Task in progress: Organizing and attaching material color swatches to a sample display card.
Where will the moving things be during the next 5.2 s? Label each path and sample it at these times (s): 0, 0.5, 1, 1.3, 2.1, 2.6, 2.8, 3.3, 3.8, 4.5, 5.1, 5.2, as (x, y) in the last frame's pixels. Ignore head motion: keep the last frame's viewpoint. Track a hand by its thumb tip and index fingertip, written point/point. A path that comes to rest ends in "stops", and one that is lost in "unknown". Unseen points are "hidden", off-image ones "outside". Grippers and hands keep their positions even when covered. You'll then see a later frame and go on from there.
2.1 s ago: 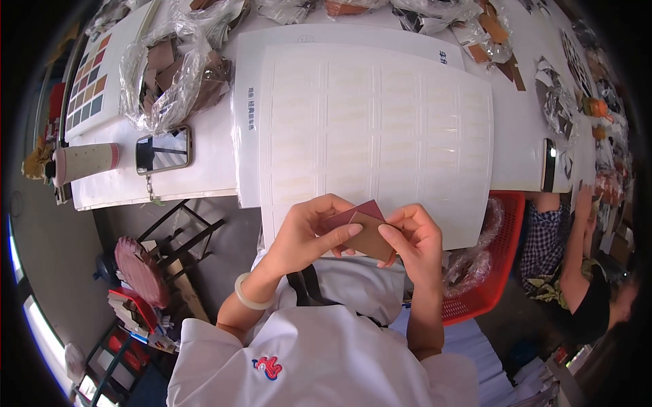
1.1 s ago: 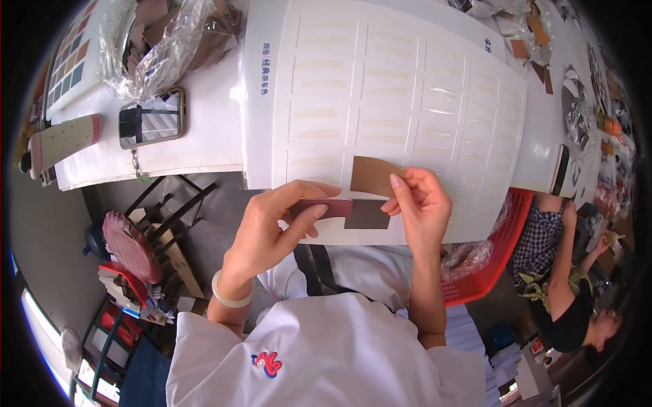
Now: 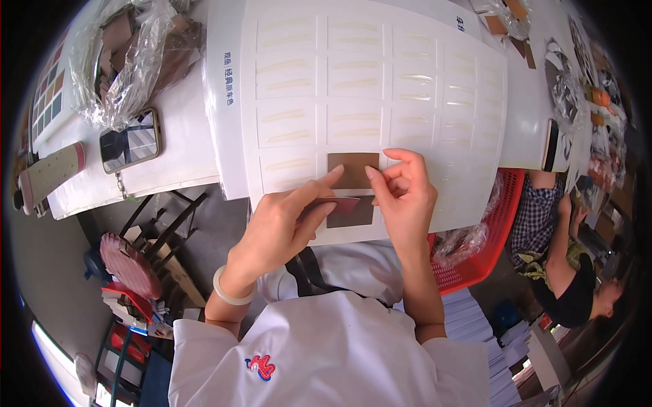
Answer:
maroon swatch: (336, 205) (336, 182) (356, 128) (358, 128) (353, 123) (351, 131) stops
mustard tan swatch: hidden hidden hidden hidden hidden hidden (506, 4) (496, 5) (537, 10) (359, 96) (357, 89) (357, 84)
black swatch: hidden hidden hidden hidden hidden hidden hidden hidden hidden (227, 119) (324, 116) (338, 109)
left hand: (323, 206)/(322, 204) (330, 189)/(330, 161) (285, 165)/(277, 132) (309, 170)/(308, 140) (338, 175)/(337, 143) (341, 125)/(343, 99) outside outside outside (216, 105)/(221, 122) (310, 114)/(314, 112) (322, 113)/(331, 96)
right hand: (372, 169)/(386, 155) (361, 183)/(364, 176) (378, 133)/(380, 133) (379, 132)/(381, 132) (371, 133)/(391, 118) (507, 50)/(508, 49) (519, 17)/(523, 15) (504, 13)/(513, 15) (536, 18)/(540, 24) (379, 87)/(379, 88) (374, 83)/(378, 84) (374, 85)/(379, 83)

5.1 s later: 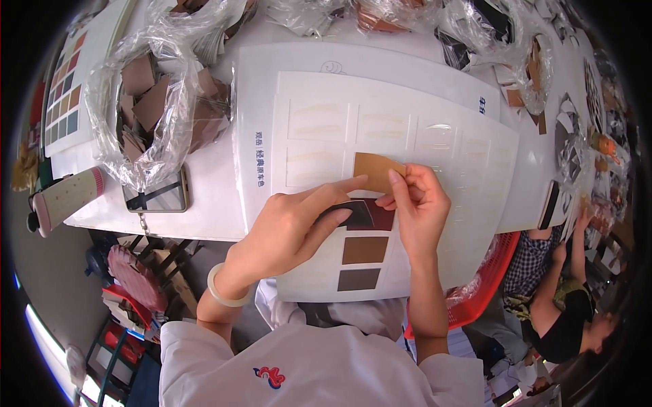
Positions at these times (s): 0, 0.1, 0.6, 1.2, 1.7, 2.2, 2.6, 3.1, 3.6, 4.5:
black swatch: (348, 214) (361, 205) (362, 208) (345, 206) (328, 124) (322, 121) stops
left hand: (337, 211)/(340, 208) (347, 206)/(356, 191) (350, 205)/(363, 170) (347, 200)/(353, 175) (261, 159)/(250, 133) (301, 167)/(300, 131) (306, 168)/(307, 131) (303, 163)/(304, 131) (310, 143)/(307, 115) outside
right hand: (394, 172)/(397, 170) (393, 174)/(398, 170) (396, 177)/(411, 163) (382, 191)/(386, 183) (351, 130)/(356, 133) (346, 129)/(353, 131) (344, 132)/(362, 119) (339, 134)/(348, 124) (358, 114)/(359, 108) outside

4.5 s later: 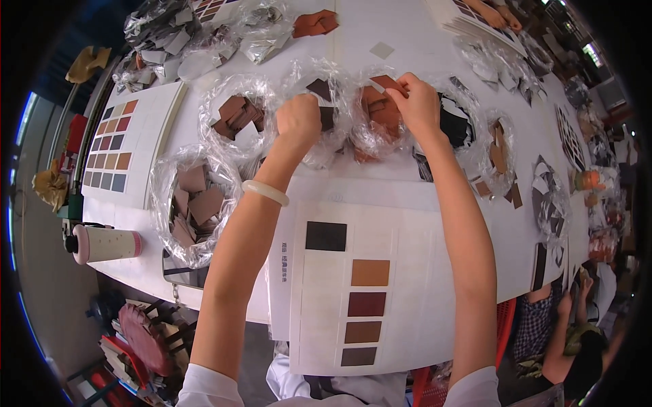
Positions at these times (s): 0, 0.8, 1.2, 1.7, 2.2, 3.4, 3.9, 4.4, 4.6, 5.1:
orange swatch: (388, 83) (416, 207) (400, 241) (356, 270) (326, 270) stops
dark purple-brown swatch: hidden hidden hidden hidden (267, 300) (305, 300) (331, 300) (329, 303) stops
left hand: (315, 114)/(309, 114) (314, 114)/(306, 111) (320, 117)/(311, 108) (296, 83)/(283, 81) (255, 289)/(257, 287) (305, 297)/(302, 290) (285, 305)/(279, 294) (284, 313)/(280, 306) stops
right hand: (389, 93)/(399, 88) (425, 214)/(422, 203) (410, 248)/(407, 238) (375, 264)/(373, 263) (342, 267)/(347, 269) (342, 276)/(350, 268) (346, 303)/(352, 303) (346, 306)/(351, 307) stops

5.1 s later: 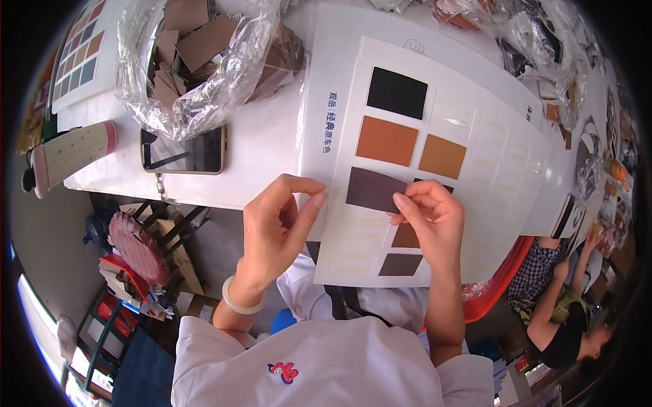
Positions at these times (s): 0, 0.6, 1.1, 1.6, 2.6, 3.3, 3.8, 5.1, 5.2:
reddish-brown swatch: hidden hidden hidden hidden hidden hidden outside (370, 227) (370, 225)
taupe swatch: hidden hidden hidden hidden hidden (148, 91) (177, 90) (287, 274) (290, 273)
left hand: (318, 198)/(315, 192) (339, 209)/(341, 198) (352, 220)/(357, 203) (351, 218)/(357, 198) (208, 35)/(195, 34) (151, 91)/(138, 98) (164, 111)/(150, 118) (279, 264)/(281, 260) (285, 264)/(287, 261)
right hand: (398, 197)/(404, 198) (400, 198)/(406, 198) (395, 197)/(410, 190) (390, 191)/(410, 178) outside outside outside (386, 223)/(390, 223) (386, 221)/(391, 221)

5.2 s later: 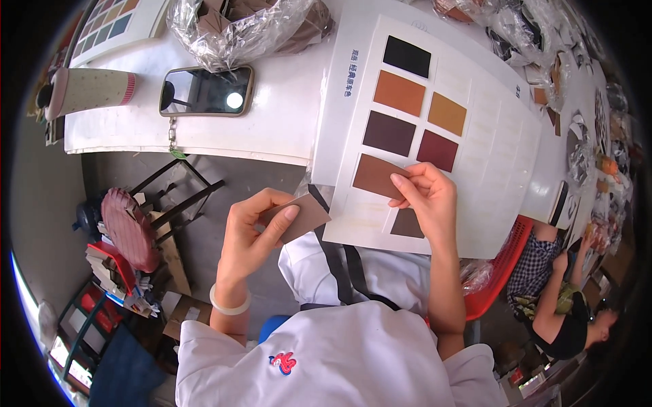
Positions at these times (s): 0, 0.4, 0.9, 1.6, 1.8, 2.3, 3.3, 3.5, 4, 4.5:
white sample display card: (442, 142) (442, 142) (442, 142) (442, 142) (442, 142) (442, 142) (442, 142) (443, 146) (501, 104) hidden
brown swatch: (423, 185) (423, 185) (423, 185) (423, 185) (423, 185) (423, 185) (423, 185) (425, 182) (506, 176) hidden
maroon swatch: (437, 150) (437, 150) (437, 150) (437, 150) (437, 150) (437, 150) (437, 150) (433, 143) (512, 96) hidden
mustard tan swatch: (446, 113) (446, 113) (446, 113) (446, 113) (446, 113) (446, 113) (446, 113) (454, 114) (536, 39) hidden
black swatch: (406, 57) (406, 57) (406, 57) (406, 57) (406, 57) (406, 57) (406, 57) (400, 48) outside hidden
orange swatch: (399, 93) (399, 93) (399, 93) (399, 93) (399, 93) (399, 93) (399, 93) (391, 84) (394, 0) hidden
dark purple-brown swatch: (389, 133) (389, 133) (389, 133) (389, 133) (389, 133) (389, 133) (389, 133) (387, 127) (414, 48) hidden
reddish-brown swatch: (381, 177) (378, 175) (377, 174) (377, 175) (377, 175) (377, 175) (377, 175) (377, 168) (400, 138) hidden
taupe swatch: (301, 217) (338, 211) (359, 205) (369, 221) (368, 217) (364, 216) (362, 211) (364, 207) (379, 230) hidden
left hand: (295, 207)/(296, 208) (335, 208)/(335, 203) (350, 207)/(346, 202) (357, 220)/(353, 198) (315, 208)/(308, 190) (320, 220)/(320, 207) (366, 242)/(377, 216) (357, 222)/(366, 190) (288, 136)/(293, 124) (361, 140)/(368, 130)
right hand: (396, 175)/(400, 178) (392, 174)/(398, 177) (393, 180)/(409, 164) (385, 221)/(391, 220) (386, 218)/(391, 221) (382, 218)/(388, 221) (431, 262)/(429, 268) (443, 247)/(434, 243) (486, 251)/(496, 221) outside

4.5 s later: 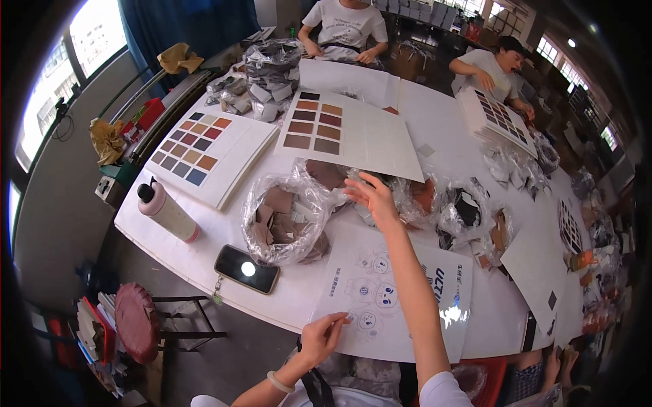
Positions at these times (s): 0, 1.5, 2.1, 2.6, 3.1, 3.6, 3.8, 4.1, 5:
white sample display card: (351, 134) (493, 89) hidden hidden hidden hidden hidden hidden hidden
white sample display card: (540, 270) (495, 316) (375, 317) (358, 305) (362, 310) (368, 311) (368, 312) (368, 312) (392, 320)
brown swatch: (328, 132) (477, 74) hidden hidden hidden hidden hidden hidden hidden
maroon swatch: (330, 120) (485, 63) hidden hidden hidden hidden hidden hidden hidden
mustard tan swatch: (331, 109) (493, 55) hidden hidden hidden hidden hidden hidden hidden
dark purple-brown swatch: (304, 116) (470, 44) hidden hidden hidden hidden hidden hidden hidden
reddish-brown swatch: (301, 128) (461, 52) hidden hidden hidden hidden hidden hidden hidden
taupe swatch: (296, 141) (452, 63) hidden hidden hidden hidden hidden hidden hidden
brown swatch: hidden hidden hidden hidden outside (458, 376) (456, 374) (455, 376) (438, 384)
left hand: (343, 320)/(347, 314) (481, 338)/(479, 312) (285, 306)/(283, 281) (275, 267)/(269, 255) (282, 281)/(275, 266) (285, 283)/(283, 276) (283, 285)/(282, 277) (285, 287)/(283, 279) (381, 347)/(389, 321)
right hand: (367, 183)/(362, 176) (458, 384)/(473, 375) outside outside outside (468, 375)/(470, 373) (468, 371)/(471, 368) (462, 371)/(467, 369) (456, 372)/(455, 373)

